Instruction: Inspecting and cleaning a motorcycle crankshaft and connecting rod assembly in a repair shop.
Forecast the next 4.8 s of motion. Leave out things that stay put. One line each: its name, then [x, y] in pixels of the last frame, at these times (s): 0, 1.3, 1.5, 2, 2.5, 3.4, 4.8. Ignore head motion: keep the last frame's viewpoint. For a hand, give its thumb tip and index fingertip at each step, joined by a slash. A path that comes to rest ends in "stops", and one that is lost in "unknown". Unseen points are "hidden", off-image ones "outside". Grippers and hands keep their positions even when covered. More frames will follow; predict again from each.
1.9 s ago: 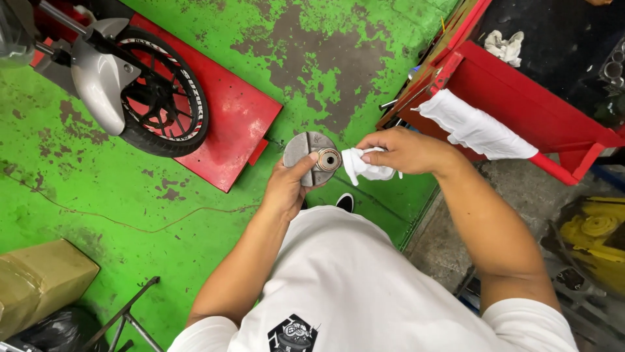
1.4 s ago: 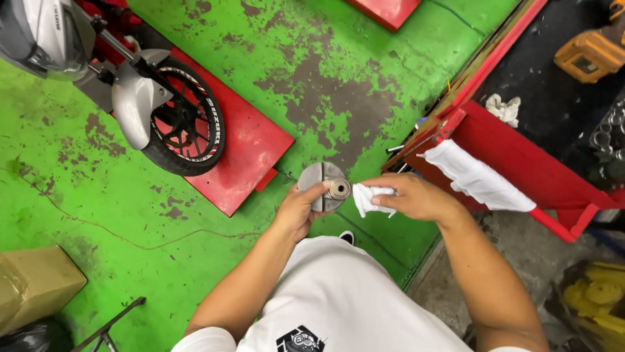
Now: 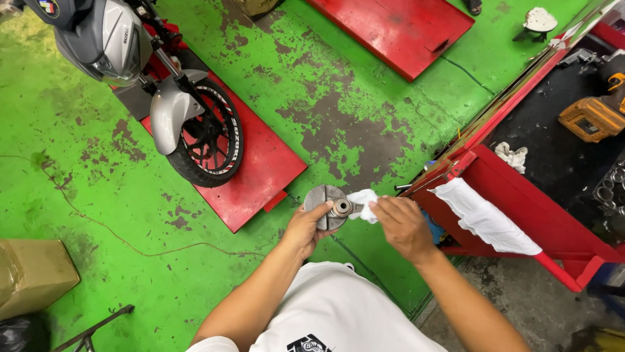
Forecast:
small white wiping cloth: [364, 204] [376, 210] [366, 215] [350, 209] [357, 219] [347, 217] [350, 214]
left hand: [333, 202]/[326, 202] [330, 198]/[323, 195] [337, 201]/[328, 197] [347, 203]/[339, 203] [349, 211]/[340, 209] [324, 195]/[335, 210] [325, 192]/[338, 208]
right hand: [379, 214]/[369, 207] [387, 214]/[387, 201] [374, 215]/[373, 202] [350, 218]/[345, 209] [359, 216]/[356, 208] [352, 228]/[346, 218] [358, 225]/[351, 214]

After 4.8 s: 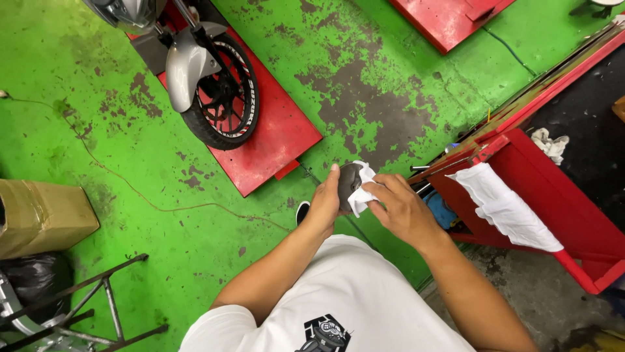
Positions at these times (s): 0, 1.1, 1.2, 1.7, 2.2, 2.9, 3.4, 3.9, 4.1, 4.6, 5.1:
crankshaft with connecting rod: [349, 184] [342, 193] [377, 188] [372, 184] [340, 169] [352, 170] [352, 181] [342, 166] [353, 178] [349, 160] [333, 132]
small white wiping cloth: [362, 188] [361, 153] [358, 158] [352, 160] [397, 198] [380, 183] [382, 176] [381, 170] [374, 156] [374, 171] [448, 172]
left hand: [339, 162]/[351, 181] [335, 160]/[345, 177] [332, 162]/[344, 177] [329, 163]/[345, 170] [314, 149]/[332, 158] [329, 148]/[341, 159] [334, 159]/[337, 168] [324, 146]/[341, 156] [338, 148]/[353, 160] [332, 142]/[359, 149] [319, 115]/[338, 129]
right hand: [370, 200]/[364, 188] [351, 182]/[345, 167] [345, 197]/[339, 176] [340, 189]/[332, 173] [419, 193]/[408, 183] [387, 189]/[382, 181] [385, 178]/[379, 165] [384, 169]/[375, 156] [376, 157]/[369, 144] [380, 183]/[380, 168] [446, 170]/[449, 168]

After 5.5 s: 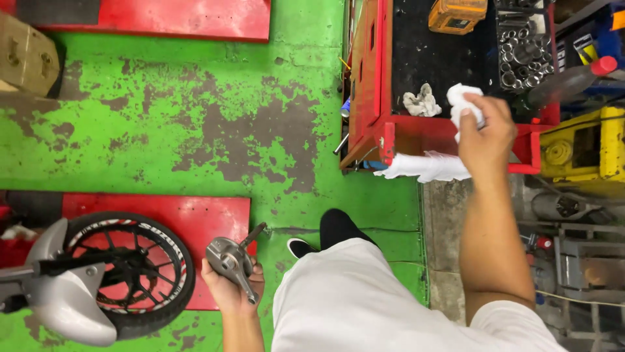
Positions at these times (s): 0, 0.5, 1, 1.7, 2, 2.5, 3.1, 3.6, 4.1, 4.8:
crankshaft with connecting rod: [229, 261] [189, 172] [163, 59] outside outside outside outside outside outside outside
small white wiping cloth: [464, 104] [434, 76] hidden hidden hidden hidden hidden hidden hidden hidden
left hand: [206, 259]/[236, 251] [169, 167]/[198, 169] [143, 51]/[163, 49] outside outside outside outside outside outside outside
right hand: [469, 113]/[464, 97] [441, 33]/[447, 17] outside [246, 43]/[251, 49] [206, 22]/[214, 27] outside outside outside outside outside

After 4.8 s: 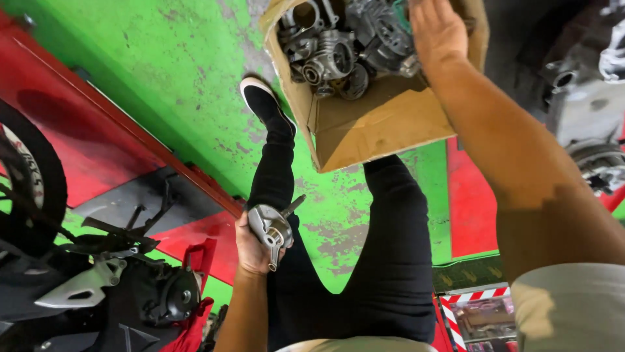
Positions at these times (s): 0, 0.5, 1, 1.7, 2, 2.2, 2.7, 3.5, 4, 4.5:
crankshaft with connecting rod: [270, 228] [273, 225] [271, 225] [273, 223] [277, 218] [276, 210] [268, 210] [269, 213] [291, 218] [272, 181]
crankcase half with long studs: [383, 34] [399, 48] [404, 36] [426, 66] [492, 91] outside outside outside hidden hidden
left hand: [245, 211]/[277, 213] [249, 210]/[278, 213] [247, 209]/[274, 213] [250, 209]/[280, 210] [252, 204]/[286, 204] [252, 198]/[283, 197] [246, 195]/[272, 196] [242, 195]/[271, 201] [267, 210]/[281, 208] [248, 170]/[268, 172]
right hand: [426, 31]/[409, 1] [433, 60]/[442, 48] [437, 47]/[450, 26] [489, 83]/[497, 65] [603, 196]/outside outside outside outside outside [335, 104]/[331, 84]

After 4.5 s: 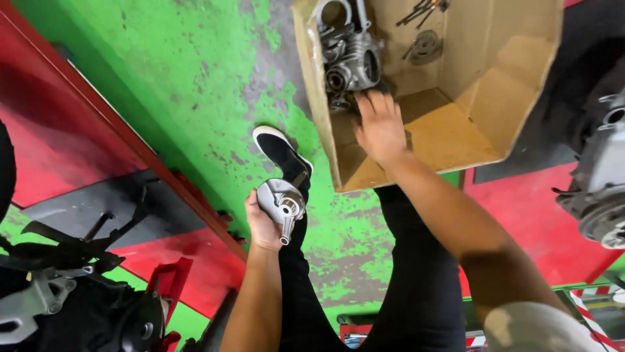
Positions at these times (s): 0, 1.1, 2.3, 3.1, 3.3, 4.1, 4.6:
crankshaft with connecting rod: [281, 201] [304, 181] [293, 184] [293, 184] [297, 183] [301, 185] [296, 187]
steel ball bearing: hidden [332, 196] [285, 205] [287, 204] [291, 203] [293, 204] [291, 208]
steel bearing with toothed center: hidden hidden hidden hidden [378, 115] [302, 214] [293, 219]
left hand: [254, 185]/[278, 190] [274, 173]/[297, 168] [264, 188]/[291, 176] [266, 187]/[293, 175] [266, 185]/[293, 173] [275, 189]/[310, 173] [265, 189]/[301, 174]
right hand: [359, 122]/[359, 99] [331, 214]/[333, 175] [336, 87]/[330, 66] [345, 98]/[337, 87] [370, 127]/[382, 112] [305, 227]/[305, 208] [363, 156]/[387, 147]

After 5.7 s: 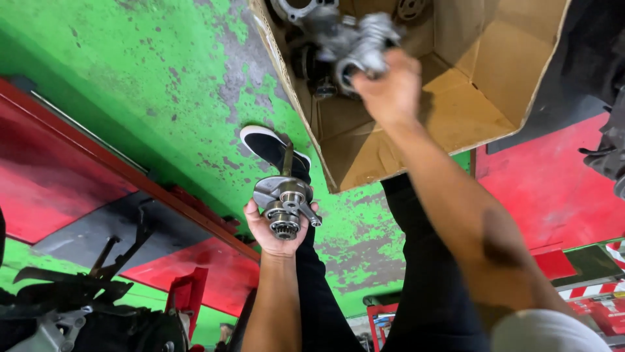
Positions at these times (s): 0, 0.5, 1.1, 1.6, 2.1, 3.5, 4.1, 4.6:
crankshaft with connecting rod: [284, 194] [287, 189] [295, 182] [293, 182] [276, 190] [262, 197] [243, 207] [227, 305]
steel ball bearing: [280, 216] [286, 212] [293, 206] [292, 206] [275, 215] [260, 221] [243, 228] [220, 337]
steel bearing with toothed center: [284, 229] [287, 225] [295, 218] [293, 217] [278, 225] [262, 231] [244, 237] outside
finned silver cylinder head: [361, 51] [593, 122] [615, 15] [556, 39] stops
metal valve with black hose: [305, 63] [305, 63] [305, 63] [305, 63] [305, 63] [388, 38] [380, 44] [380, 44]
small brownish geared shaft: [340, 75] [340, 75] [340, 75] [340, 75] [340, 75] hidden hidden [406, 229]
left hand: [254, 201]/[286, 180] [257, 197]/[290, 174] [267, 190]/[297, 167] [264, 190]/[293, 169] [243, 198]/[277, 174] [231, 204]/[264, 184] [212, 214]/[250, 194] [167, 318]/[222, 284]
right hand: [357, 72]/[371, 70] [622, 170]/[616, 169] outside [554, 40]/[574, 52] [348, 89]/[343, 74] [362, 69]/[364, 68] [301, 69]/[303, 61] [396, 309]/[415, 247]

